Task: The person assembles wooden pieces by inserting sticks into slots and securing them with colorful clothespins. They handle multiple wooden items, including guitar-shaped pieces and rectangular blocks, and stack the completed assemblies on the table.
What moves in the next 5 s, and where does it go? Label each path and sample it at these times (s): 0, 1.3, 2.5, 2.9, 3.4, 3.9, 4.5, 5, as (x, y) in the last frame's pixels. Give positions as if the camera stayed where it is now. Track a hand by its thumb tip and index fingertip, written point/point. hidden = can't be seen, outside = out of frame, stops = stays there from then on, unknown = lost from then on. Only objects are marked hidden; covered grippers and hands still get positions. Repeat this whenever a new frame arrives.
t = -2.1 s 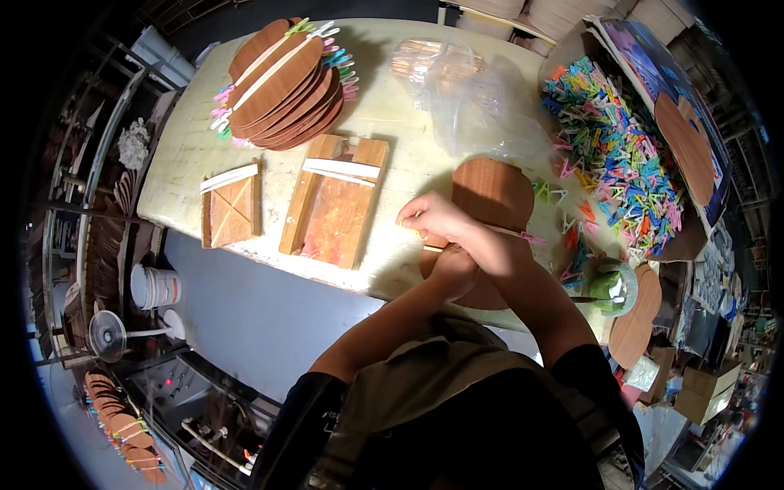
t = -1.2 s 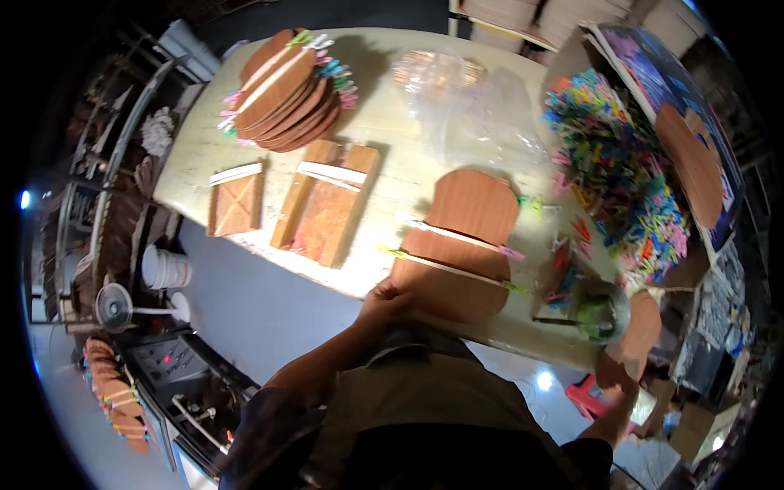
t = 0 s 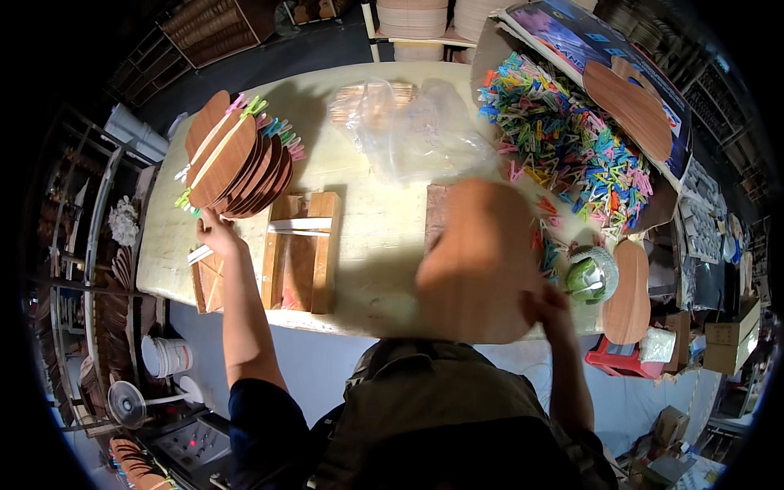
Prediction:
guitar-shaped wooden panel: (480, 262) (435, 259) stops
thin wooden strip: hidden (434, 249) (431, 249) (414, 249) (432, 248) stops
thin wooden strip: hidden hidden hidden hidden hidden (218, 251) (195, 256) (434, 287)
green clothespin: hidden (479, 202) (471, 192) (390, 252) (383, 250) stops
left hand: (206, 206)/(207, 211) (439, 250)/(438, 249) (440, 250)/(437, 251) (441, 249)/(446, 245) (435, 249)/(437, 247) (220, 265)/(220, 267) (194, 259)/(194, 258) (436, 289)/(434, 286)
right hand: (535, 298)/(534, 294) (495, 239)/(492, 228) (467, 182)/(467, 180) (372, 251)/(372, 249) (516, 255)/(500, 234) (521, 270)/(517, 248) (532, 271)/(535, 258) (520, 276)/(520, 278)

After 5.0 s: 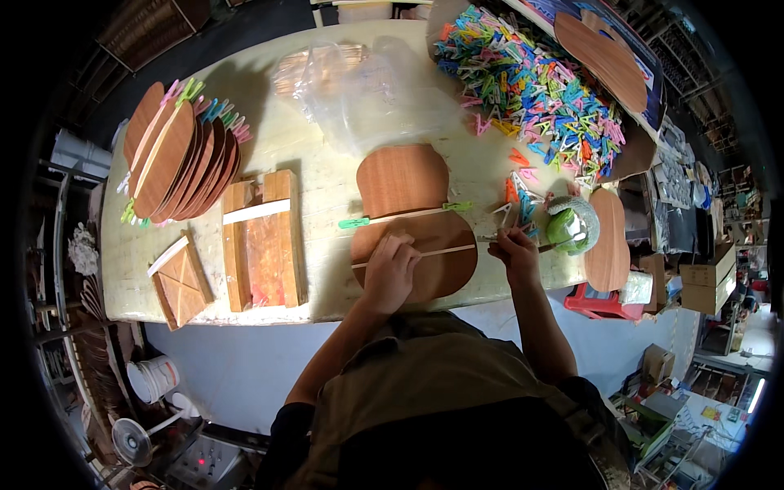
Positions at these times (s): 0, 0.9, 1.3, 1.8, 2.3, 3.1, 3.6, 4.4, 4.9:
guitar-shaped wooden panel: (410, 224) (410, 224) (410, 224) (408, 226) (352, 208) (151, 146) stops
guitar-shaped wooden panel: (608, 240) (608, 240) (608, 240) (608, 240) (603, 239) (598, 243) (599, 242) (446, 231) (409, 227)
thin wooden strip: (407, 214) (407, 214) (407, 214) (404, 216) (344, 193) hidden hidden (141, 136) (141, 136)
thin wooden strip: (414, 256) (411, 257) (365, 263) (415, 257) (363, 240) hidden hidden (151, 153) (151, 153)
lime green clothespin: (458, 206) (458, 206) (458, 206) (457, 208) (407, 167) hidden hidden hidden (167, 91)
green clothespin: (354, 223) (354, 223) (354, 223) (353, 224) (283, 219) hidden hidden hidden (118, 182)
white clothespin: (489, 239) (479, 242) (481, 243) (484, 244) (448, 205) hidden hidden hidden (190, 91)
white clothespin: hidden (452, 173) (331, 270) (356, 268) (283, 276) hidden hidden hidden (120, 216)
left hand: (417, 257)/(414, 255) (417, 254)/(415, 252) (416, 251)/(413, 228) (383, 286)/(372, 277) (332, 294)/(321, 281) (254, 152)/(233, 149) (557, 298)/(576, 277) (407, 259)/(404, 245) (299, 234)/(296, 236)
right hand: (501, 233)/(501, 235) (447, 179)/(447, 175) (332, 274)/(335, 268) (615, 209)/(640, 210) (611, 257)/(631, 263) (598, 271)/(623, 274) (605, 265)/(623, 271) (514, 274)/(508, 265) (503, 207)/(507, 200)

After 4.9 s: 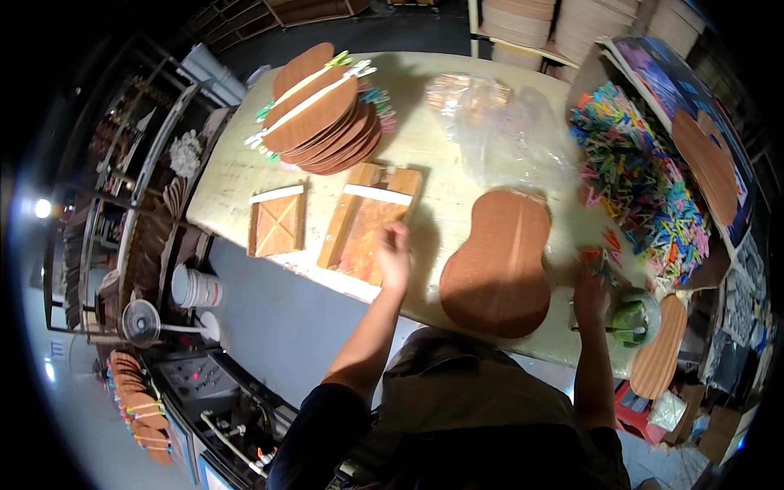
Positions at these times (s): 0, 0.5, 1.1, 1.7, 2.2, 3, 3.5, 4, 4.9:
thin wooden strip: hidden (374, 202) (503, 256) (499, 256) (476, 252) (498, 256) stops
thin wooden strip: hidden hidden hidden hidden hidden hidden (285, 200) (280, 206) (459, 276)
blue clothespin: hidden hidden (578, 262) (570, 241) (454, 241) stops
left hand: (405, 230)/(402, 230) (366, 201)/(368, 202) (506, 257)/(505, 258) (506, 257)/(507, 258) (504, 262)/(512, 254) (441, 218)/(438, 202) (281, 198)/(287, 202) (273, 212)/(279, 212) (451, 279)/(450, 276)
right hand: (584, 278)/(590, 273) (585, 271)/(590, 263) (560, 268)/(557, 266) (567, 247)/(577, 231) (441, 234)/(438, 231) (573, 265)/(581, 252) (571, 276)/(576, 268) (567, 274)/(574, 277) (581, 271)/(581, 267)

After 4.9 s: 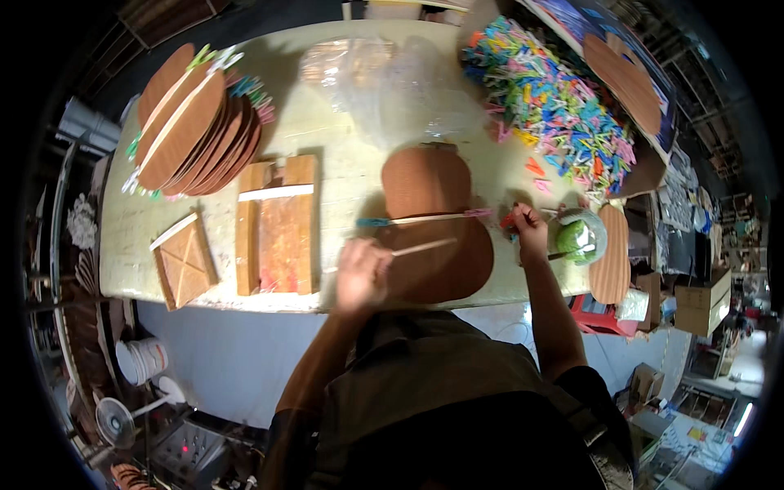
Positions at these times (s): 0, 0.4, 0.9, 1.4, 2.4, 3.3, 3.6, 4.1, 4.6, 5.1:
guitar-shaped wooden panel: (429, 225) (429, 225) (429, 225) (429, 225) (435, 227) (157, 114) stops
guitar-shaped wooden panel: (610, 254) (610, 254) (610, 254) (610, 254) (610, 260) (649, 269) (579, 216) (437, 222) (426, 225) (427, 222)
thin wooden strip: (426, 218) (426, 218) (426, 218) (427, 218) (427, 217) (144, 99) (155, 101) stops
thin wooden strip: (394, 254) (442, 257) (437, 257) (424, 257) (443, 254) (155, 119) stops
pink clothespin: (477, 213) (477, 213) (477, 213) (477, 213) (481, 215) (186, 53) stops
blue clothespin: (372, 222) (372, 222) (372, 222) (372, 222) (369, 220) (107, 149) (123, 145) stops
orange clothespin: (508, 222) (496, 252) (494, 251) (493, 251) (492, 253) (214, 60) (209, 62) stops
blue clothespin: hidden (515, 233) (516, 227) (375, 216) (364, 261) (108, 186) (121, 177) stops
left hand: (387, 259)/(385, 257) (434, 258)/(434, 256) (435, 256)/(435, 256) (437, 258)/(437, 253) (382, 293)/(372, 282) (137, 180)/(136, 176) (140, 176)/(143, 182) (246, 246)/(248, 247) (262, 201)/(265, 200) (267, 193)/(271, 198)
right hand: (515, 210)/(513, 207) (512, 250)/(509, 251) (506, 233)/(517, 226) (377, 213)/(371, 213) (615, 277)/(637, 291) (661, 305)/(662, 300) (597, 286)/(596, 280) (489, 268)/(490, 268) (485, 255)/(480, 257) (512, 225)/(519, 214)

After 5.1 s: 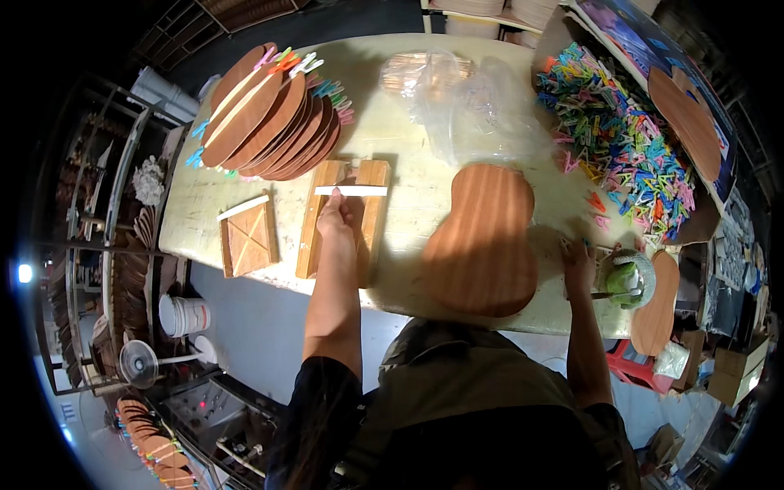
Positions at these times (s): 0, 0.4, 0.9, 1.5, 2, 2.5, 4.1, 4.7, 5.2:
thin wooden strip: (349, 194) (406, 199) (486, 234) (486, 232) (474, 233) (471, 230) (475, 231) (486, 233) (486, 233)
white clothespin: (567, 247) (565, 243) (526, 242) (535, 242) stops
blue clothespin: (587, 247) (587, 247) (587, 247) (516, 205) (460, 183) (440, 200) (440, 223) stops
left hand: (336, 191)/(339, 195) (415, 203)/(410, 194) (495, 238)/(493, 235) (499, 239)/(496, 235) (502, 237)/(502, 230) (503, 237)/(505, 227) (505, 237)/(508, 226) (266, 223)/(274, 218) (238, 206)/(243, 205)
right hand: (566, 253)/(574, 243) (573, 242)/(567, 238) (541, 243)/(541, 242) (529, 208)/(525, 197) (455, 191)/(457, 179) (431, 184)/(421, 180) (426, 221)/(425, 221) (581, 222)/(577, 214) (601, 303)/(603, 297)

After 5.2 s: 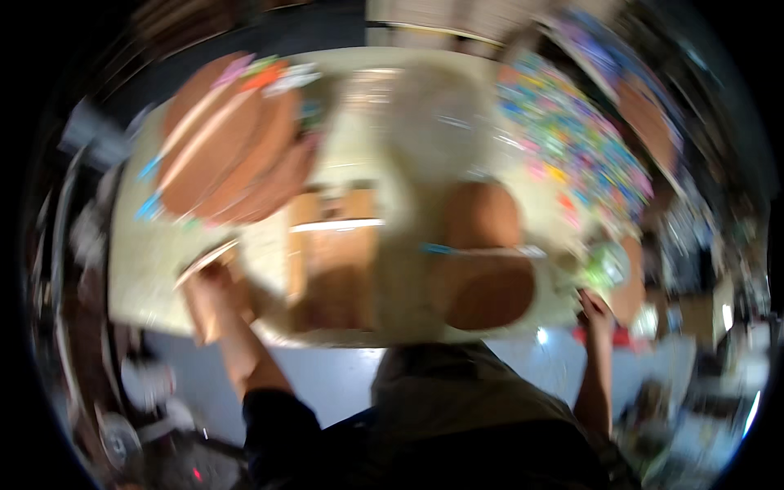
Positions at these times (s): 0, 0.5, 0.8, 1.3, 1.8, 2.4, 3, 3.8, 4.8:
thin wooden strip: (207, 263) (413, 268) (474, 278) (496, 279) (482, 272) (345, 284) (324, 295) (487, 288) (495, 289)
bunch of wooden strips: (207, 260) (417, 266) (478, 276) (497, 276) (479, 269) (342, 280) stops
glue brush: (590, 292) (596, 297) (514, 289) (526, 293) (598, 306) (582, 294) (609, 288) stops
white clothespin: hidden (587, 266) (587, 266) (587, 266) (587, 266) (587, 260) (587, 253) (539, 288) (551, 286)
white clothespin: hidden hidden (593, 253) (593, 253) (593, 253) (593, 253) (593, 253) (593, 253) (516, 236)
left hand: (196, 253)/(201, 251) (410, 277)/(405, 263) (472, 285)/(471, 273) (493, 286)/(490, 274) (473, 279)/(470, 264) (338, 293)/(334, 281) (306, 297)/(307, 292) (494, 289)/(495, 289) (502, 293)/(508, 289)
right hand: (589, 297)/(589, 291) (594, 297)/(587, 292) (541, 315)/(528, 310) (541, 314)/(528, 315) (593, 305)/(583, 297) (586, 293)/(581, 289) (577, 266)/(581, 250) (544, 290)/(541, 290) (507, 229)/(503, 221)

